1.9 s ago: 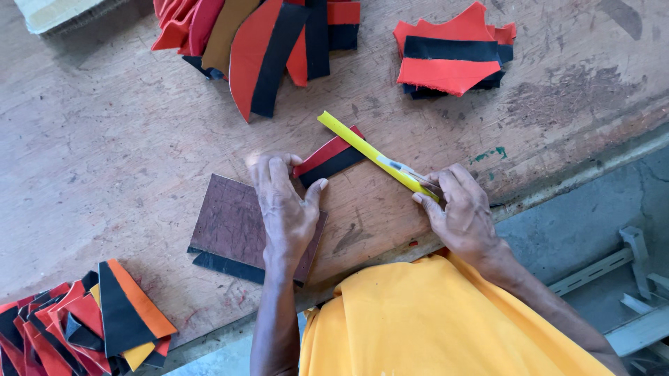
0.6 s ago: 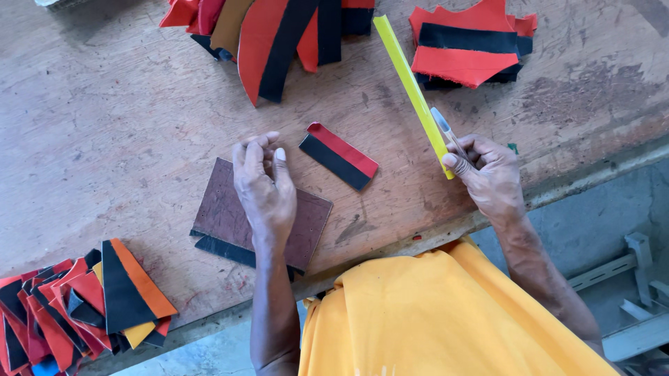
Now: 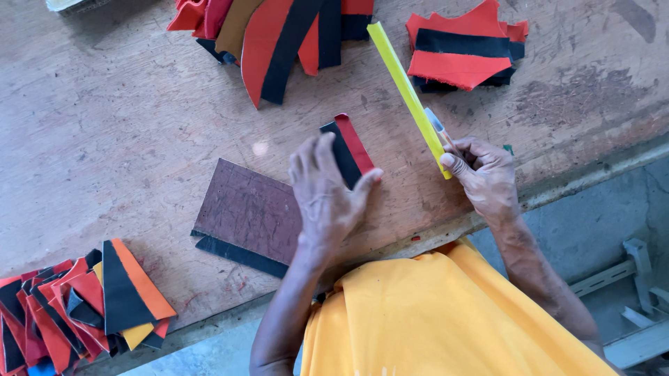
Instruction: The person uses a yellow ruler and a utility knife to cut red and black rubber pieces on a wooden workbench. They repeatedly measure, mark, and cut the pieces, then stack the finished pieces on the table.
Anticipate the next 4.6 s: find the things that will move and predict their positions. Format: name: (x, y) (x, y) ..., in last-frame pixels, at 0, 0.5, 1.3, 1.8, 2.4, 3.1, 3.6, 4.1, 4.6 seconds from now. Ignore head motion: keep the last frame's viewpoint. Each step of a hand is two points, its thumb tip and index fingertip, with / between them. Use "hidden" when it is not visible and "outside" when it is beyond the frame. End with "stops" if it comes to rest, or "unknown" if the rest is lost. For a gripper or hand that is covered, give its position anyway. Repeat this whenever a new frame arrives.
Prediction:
yellow ruler: (411, 99) (406, 102) (369, 153) stops
clear ballpoint pen: (443, 136) (442, 138) (388, 195) (397, 158) (375, 115) (464, 97) (426, 125) (418, 124) (415, 121)
rectangular red and black rubber piece: (348, 151) (355, 143) (342, 140) (337, 138) stops
left hand: (377, 171)/(326, 132) (364, 167)/(351, 135) (369, 159)/(355, 127) (370, 159)/(355, 123) stops
right hand: (443, 158)/(444, 150) (443, 159)/(443, 151) (395, 207)/(404, 199) (389, 174)/(402, 155) (377, 126)/(388, 121) (418, 112)/(406, 115) (383, 132)/(384, 126) (377, 128)/(378, 123) (374, 127)/(376, 122)

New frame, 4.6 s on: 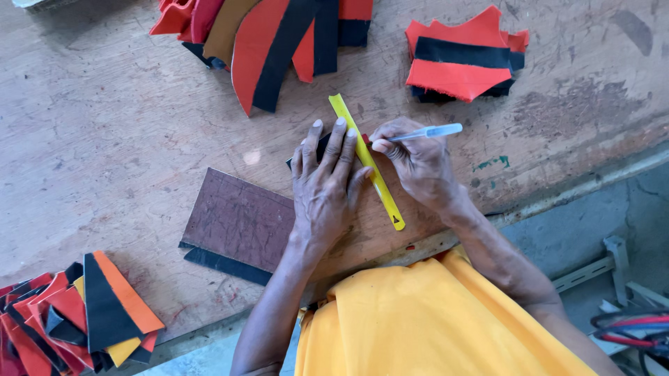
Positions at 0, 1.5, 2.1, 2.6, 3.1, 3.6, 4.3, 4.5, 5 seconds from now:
yellow ruler: (368, 162) (399, 117) (395, 123) (400, 137) (405, 147) (387, 133) (395, 135) (389, 128) (388, 130)
clear ballpoint pen: (415, 135) (412, 123) (409, 135) (415, 148) (421, 148) (399, 142) (426, 155) (422, 149) (432, 153)
rectangular red and black rubber piece: (330, 147) (331, 151) (335, 144) (485, 72) (489, 54) stops
curved orange-red and black rubber piece: (266, 53) (266, 53) (266, 53) (266, 53) (266, 53) (277, 36) (331, 116) (342, 160) (343, 164)
left hand: (368, 169)/(350, 131) (237, 151)/(244, 137) (325, 151)/(317, 137) (468, 92)/outside (484, 75)/(500, 0) (273, 82)/(249, 66) (321, 157)/(316, 124) (308, 159)/(314, 134) (340, 93)/(329, 76)
right hand: (372, 139)/(374, 135) (419, 138)/(426, 140) (414, 147)/(421, 147) (417, 154)/(426, 153) (418, 155)/(428, 153) (399, 166)/(416, 148) (429, 177)/(437, 167) (428, 174)/(441, 164) (428, 175)/(441, 158)

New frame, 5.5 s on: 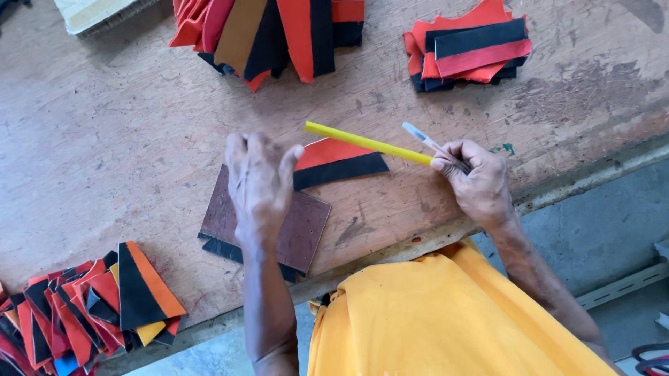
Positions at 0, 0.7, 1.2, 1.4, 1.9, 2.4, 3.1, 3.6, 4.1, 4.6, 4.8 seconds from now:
yellow ruler: (374, 145) (404, 110) (399, 113) (397, 115) (399, 115) (401, 114) (401, 117) (405, 113) (375, 137) (360, 156) (360, 158)
clear ballpoint pen: (434, 146) (452, 122) (436, 135) (432, 138) (433, 142) (439, 140) (438, 145) (448, 138) (409, 173) (388, 196) (383, 212)
curved orange-red and black rubber piece: (337, 161) (346, 143) (346, 140) (345, 139) (351, 143) (345, 143) (343, 145) (359, 146) (348, 148) (350, 153) (350, 154)
left hand: (301, 148)/(275, 146) (311, 108)/(321, 97) (317, 139)/(297, 126) (323, 130)/(298, 109) (324, 123)/(315, 115) (307, 119)/(303, 103) (339, 185)/(310, 112) (331, 133)/(340, 125) (342, 169)/(323, 155) (358, 164)/(339, 122) (357, 165)/(330, 120)
right hand: (435, 162)/(441, 158) (447, 149)/(442, 139) (435, 157)/(436, 149) (435, 159)/(436, 151) (436, 158)/(436, 153) (438, 157)/(440, 151) (438, 160)/(439, 156) (446, 159)/(446, 154) (412, 194)/(413, 191) (391, 222)/(397, 186) (391, 232)/(394, 193)

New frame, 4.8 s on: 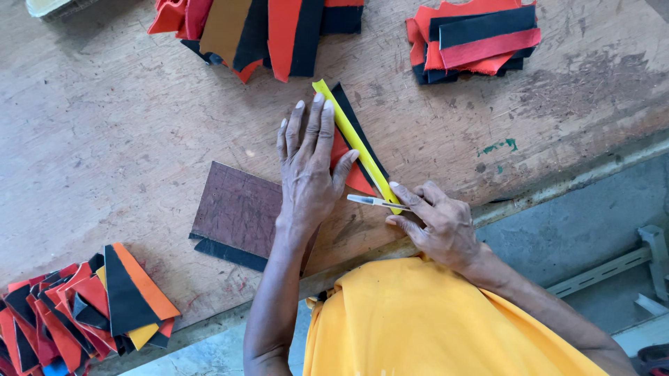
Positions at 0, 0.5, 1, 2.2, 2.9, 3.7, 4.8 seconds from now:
clear ballpoint pen: (382, 203) (381, 206) (378, 204) (375, 208) (374, 208) (374, 208) (432, 170)
left hand: (356, 154)/(326, 105) (359, 153)/(325, 107) (355, 149)/(337, 108) (354, 149)/(340, 109) (354, 150)/(341, 108) (361, 156)/(346, 108) (372, 172)/(342, 105)
right hand: (390, 224)/(394, 183) (387, 221)/(393, 186) (383, 222)/(390, 184) (383, 222)/(386, 185) (382, 222)/(385, 184) (383, 222)/(386, 185) (394, 178)/(394, 172)

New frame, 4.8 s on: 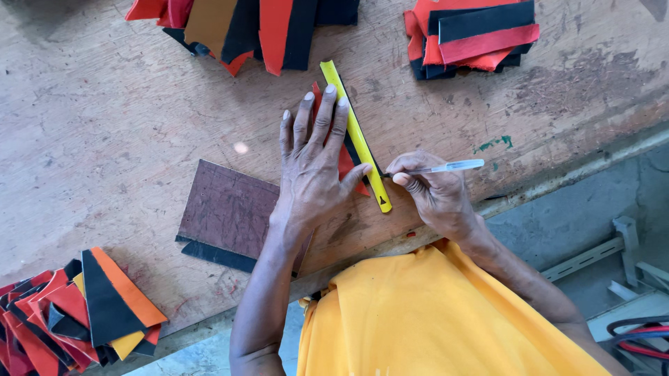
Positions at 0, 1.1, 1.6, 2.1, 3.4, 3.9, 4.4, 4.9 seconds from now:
yellow ruler: (356, 136) (358, 135) (354, 132) (354, 133) (355, 136) (382, 114) (393, 90) (405, 83)
clear ballpoint pen: (435, 169) (420, 132) (399, 57) (394, 51) (417, 100) (429, 132) (457, 118) (466, 108)
curved orange-red and black rubber piece: (347, 142) (346, 140) (343, 137) (343, 138) (345, 141) (347, 133) (347, 133) (369, 130)
left hand: (372, 170)/(342, 100) (369, 172)/(342, 101) (367, 167)/(339, 98) (368, 168)/(340, 97) (367, 169)/(338, 98) (322, 129)/(305, 88) (313, 122)/(298, 85) (333, 114)/(314, 105)
right hand: (395, 177)/(396, 171) (380, 141)/(381, 136) (357, 67)/(357, 65) (350, 62)/(353, 61) (382, 129)/(382, 131) (429, 156)/(445, 148) (446, 148)/(463, 146) (455, 136)/(465, 134)

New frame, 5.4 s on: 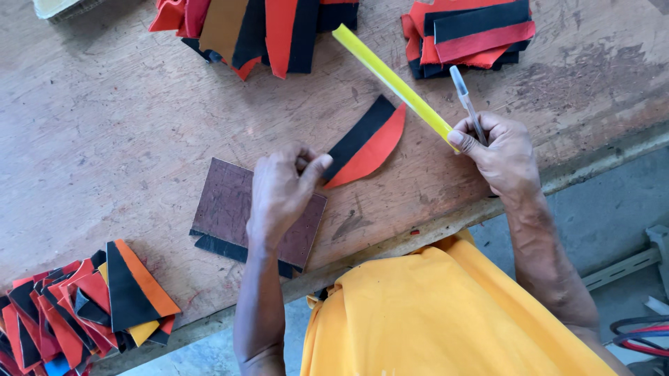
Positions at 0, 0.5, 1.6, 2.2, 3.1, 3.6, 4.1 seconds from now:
yellow ruler: (398, 88) (403, 64) (406, 78) (375, 123) (364, 135) stops
clear ballpoint pen: (468, 106) (473, 97) (460, 119) (428, 158) (407, 174) (411, 174) (414, 172)
curved orange-red and black rubber piece: (365, 143) (344, 120) stops
left hand: (328, 159)/(316, 163) (342, 172)/(342, 176) (296, 135)/(290, 133) (298, 135)/(292, 133) (325, 146)/(309, 121) stops
right hand: (451, 135)/(456, 134) (454, 125)/(456, 125) (447, 131)/(448, 127) (418, 177)/(417, 176) (402, 188)/(403, 186) stops

